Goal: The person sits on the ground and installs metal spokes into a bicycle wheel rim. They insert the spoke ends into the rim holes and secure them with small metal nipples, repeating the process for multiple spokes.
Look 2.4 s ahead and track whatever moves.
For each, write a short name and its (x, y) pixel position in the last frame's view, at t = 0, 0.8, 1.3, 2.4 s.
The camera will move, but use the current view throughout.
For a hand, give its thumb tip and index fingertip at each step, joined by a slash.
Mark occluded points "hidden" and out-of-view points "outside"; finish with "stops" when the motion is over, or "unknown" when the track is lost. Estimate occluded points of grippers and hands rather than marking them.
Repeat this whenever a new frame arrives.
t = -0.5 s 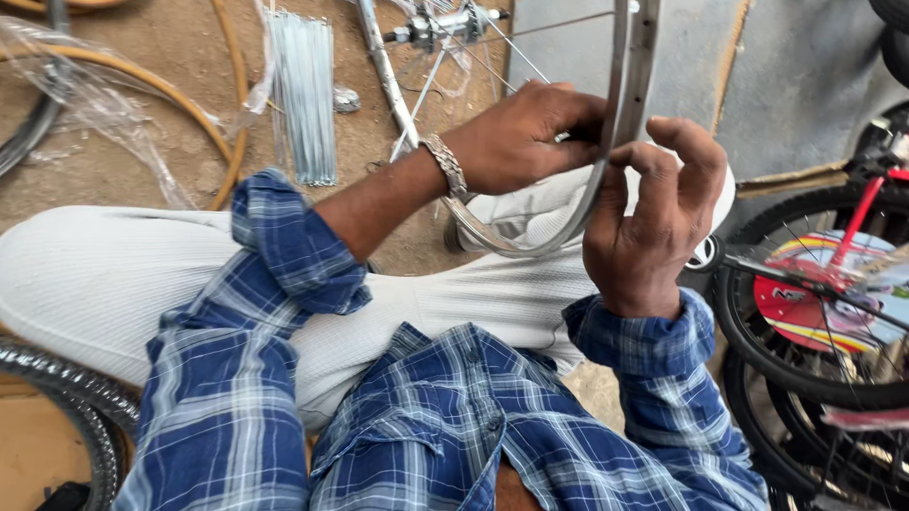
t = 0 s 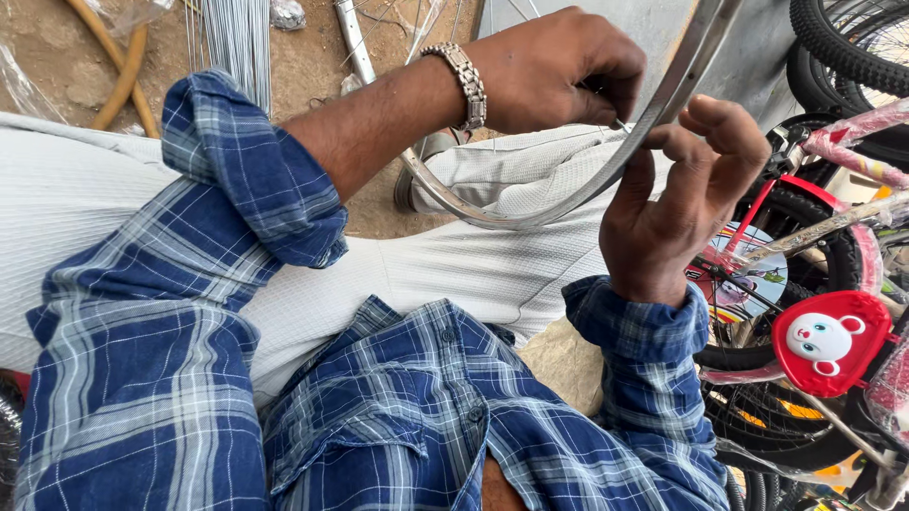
silver bicycle wheel rim with hub and spokes: (568, 121) (565, 73) (533, 89) (313, 19)
left hand: (617, 121)/(611, 111) (627, 138)/(656, 120) unknown
right hand: (632, 127)/(648, 139) (545, 202)/(603, 170) (516, 143)/(580, 100) outside

